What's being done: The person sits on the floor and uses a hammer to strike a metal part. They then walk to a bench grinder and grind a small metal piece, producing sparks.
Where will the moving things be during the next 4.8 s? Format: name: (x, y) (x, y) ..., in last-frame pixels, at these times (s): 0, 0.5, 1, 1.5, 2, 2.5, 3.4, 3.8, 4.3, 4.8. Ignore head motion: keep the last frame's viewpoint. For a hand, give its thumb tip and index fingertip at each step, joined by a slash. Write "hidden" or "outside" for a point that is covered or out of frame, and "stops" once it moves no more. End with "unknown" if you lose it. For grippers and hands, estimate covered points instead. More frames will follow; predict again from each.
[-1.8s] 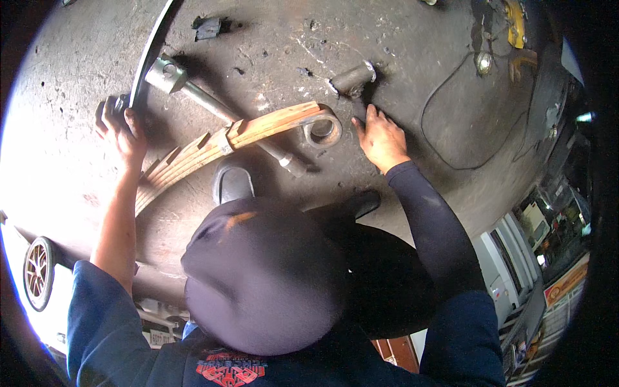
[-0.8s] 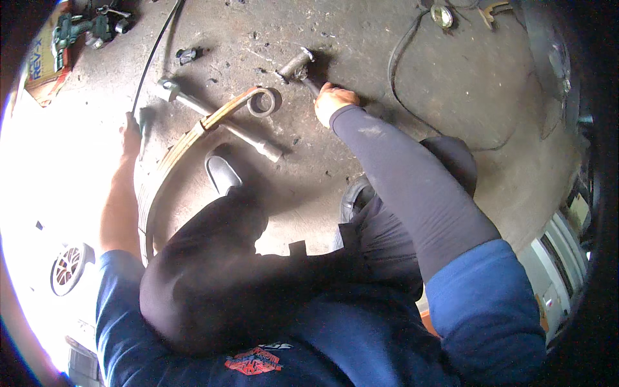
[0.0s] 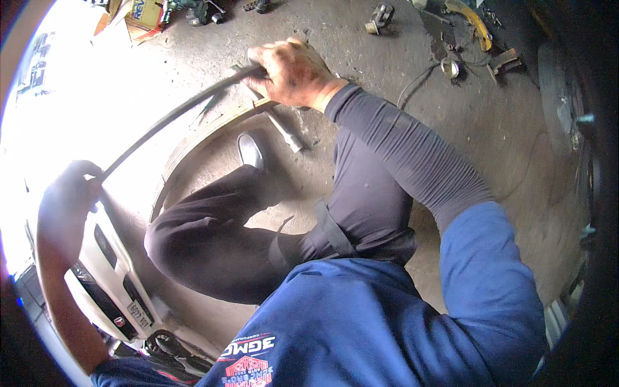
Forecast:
long curved flat steel bar: (169, 116) (176, 52) (250, 36) (275, 46) (271, 49) (272, 61) (239, 71) (229, 63) (203, 71) (134, 178)
steel hammer with pipe handle: hidden hidden (331, 115) (331, 115) (331, 115) (342, 107) (376, 136) (376, 134) (380, 138) (371, 154)
right hand: (244, 81)/(252, 62) (260, 97)/(258, 91) (275, 91)/(271, 90) (280, 87)/(286, 96) (332, 88)/(334, 84) (350, 123)/(359, 113) (378, 143)/(386, 152) (381, 142)/(390, 152) (381, 152)/(393, 150) (309, 113)/(320, 82)

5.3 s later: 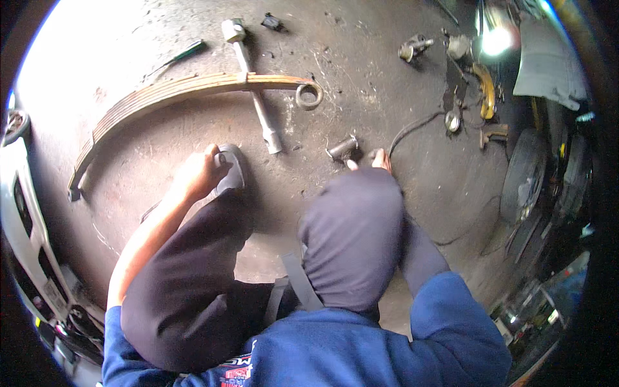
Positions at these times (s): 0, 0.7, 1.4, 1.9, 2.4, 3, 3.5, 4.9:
steel hammer with pipe handle: (347, 157) (347, 169) (347, 166) (348, 165) (348, 165) (350, 165) (350, 163) (415, 164)
screwdriver with dark green handle: (177, 59) (193, 30) (362, 87) (331, 64) (316, 54) (343, 82) (359, 102) (340, 83)
left hand: (228, 165)/(216, 157) (189, 37)/(185, 28) (330, 73)/(343, 72) outside/(284, 8) outside/(269, 3) (341, 80)/(331, 80) (357, 109)/(343, 100) (346, 98)/(330, 93)
right hand: (351, 164)/(374, 154) (351, 194)/(370, 186) (351, 192)/(371, 180) (351, 192)/(371, 181) (351, 192)/(373, 180) (352, 191)/(373, 180) (348, 177)/(360, 168) (389, 160)/(391, 170)

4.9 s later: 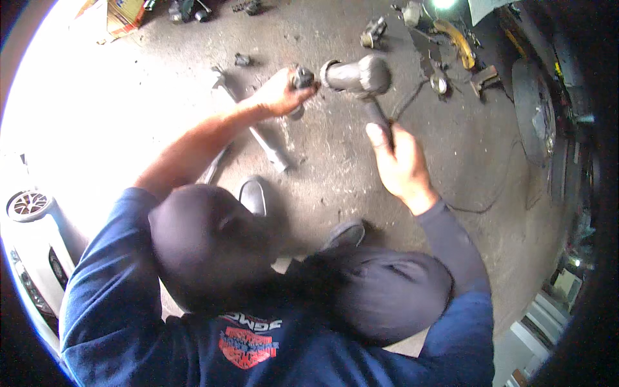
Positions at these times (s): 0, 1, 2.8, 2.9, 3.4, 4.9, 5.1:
steel hammer with pipe handle: (371, 103) (412, 61) (357, 89) (356, 89) (347, 69) (331, 86) (367, 37)
screwdriver with dark green handle: (302, 80) (300, 66) (300, 69) (299, 69) (302, 80) (287, 73) (295, 82)
left hand: (320, 95)/(306, 97) (318, 74)/(306, 83) (316, 84)/(309, 84) (317, 82)/(307, 85) (320, 90)/(310, 87) (307, 86)/(303, 88) (316, 88)/(302, 94)
right hand: (369, 124)/(380, 137) (407, 85)/(400, 109) (359, 110)/(369, 137) (357, 109)/(368, 135) (355, 82)/(368, 118) (333, 100)/(356, 126) (383, 68)/(387, 104)

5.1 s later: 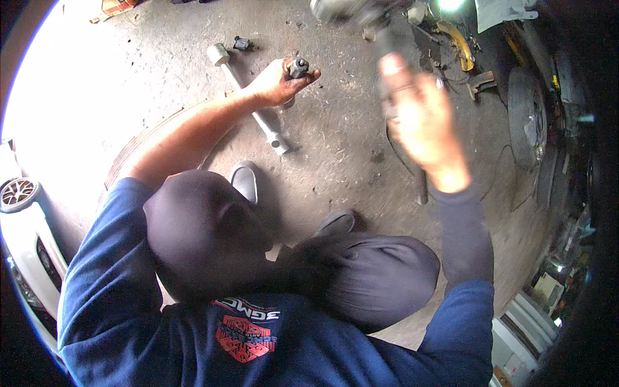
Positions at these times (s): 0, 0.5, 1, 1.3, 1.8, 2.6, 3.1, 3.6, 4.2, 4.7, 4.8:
steel hammer with pipe handle: (383, 39) (340, 86) (365, 62) (344, 70) (482, 92) (342, 115) (339, 144) (341, 149) (340, 152) (335, 153) (335, 151)
screwdriver with dark green handle: (297, 71) (316, 94) (289, 57) (296, 70) (297, 72) (230, 47) (204, 89) (206, 90) (205, 91) (199, 93) (197, 91)
left hand: (318, 78)/(302, 83) (314, 101)/(311, 92) (308, 65)/(297, 76) (307, 82)/(310, 79) (314, 82)/(301, 85) (243, 53)/(235, 55) (212, 91)/(201, 89) (212, 93)/(203, 90) (211, 92)/(201, 89) (206, 88)/(199, 92) (204, 84)/(198, 89)
right hand: (397, 72)/(395, 106) (343, 102)/(359, 123) (365, 80)/(374, 109) (342, 90)/(357, 116) (523, 54)/(492, 40) (346, 127)/(363, 139) (342, 152)/(356, 143) (343, 157)/(355, 147) stops

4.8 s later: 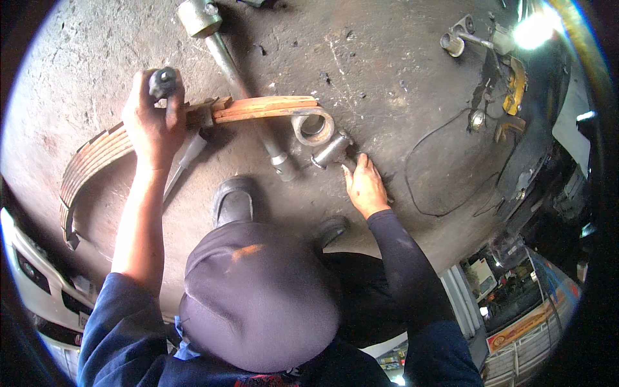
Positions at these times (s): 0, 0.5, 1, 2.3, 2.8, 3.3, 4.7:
steel hammer with pipe handle: (343, 156) (341, 154) (338, 152) (339, 139) (482, 182) (405, 208) (477, 179)
screwdriver with dark green handle: (161, 85) (312, 74) (336, 94) (333, 96) (337, 107) (330, 142) (300, 113)
left hand: (173, 73)/(163, 78) (317, 29)/(322, 37) (366, 90)/(361, 85) (372, 116)/(340, 119) (373, 123)/(346, 118) (367, 140)/(345, 124) (352, 79)/(313, 103)
right hand: (346, 168)/(362, 157) (342, 164)/(358, 152) (340, 162)/(358, 149) (341, 154)/(360, 141) (460, 223)/(439, 217) (401, 231)/(401, 238) (456, 222)/(438, 227)

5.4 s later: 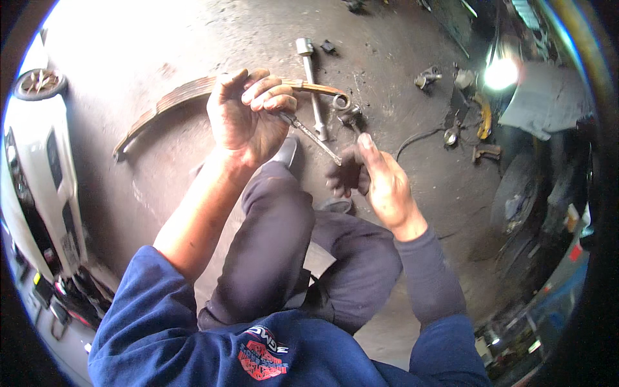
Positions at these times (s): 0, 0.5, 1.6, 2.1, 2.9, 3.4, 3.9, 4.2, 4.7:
screwdriver with dark green handle: (290, 119) (108, 367) hidden hidden hidden hidden hidden hidden hidden
left hand: (242, 72)/(242, 91) (88, 347)/(104, 347) unknown
right hand: (365, 144)/(333, 170) outside unknown

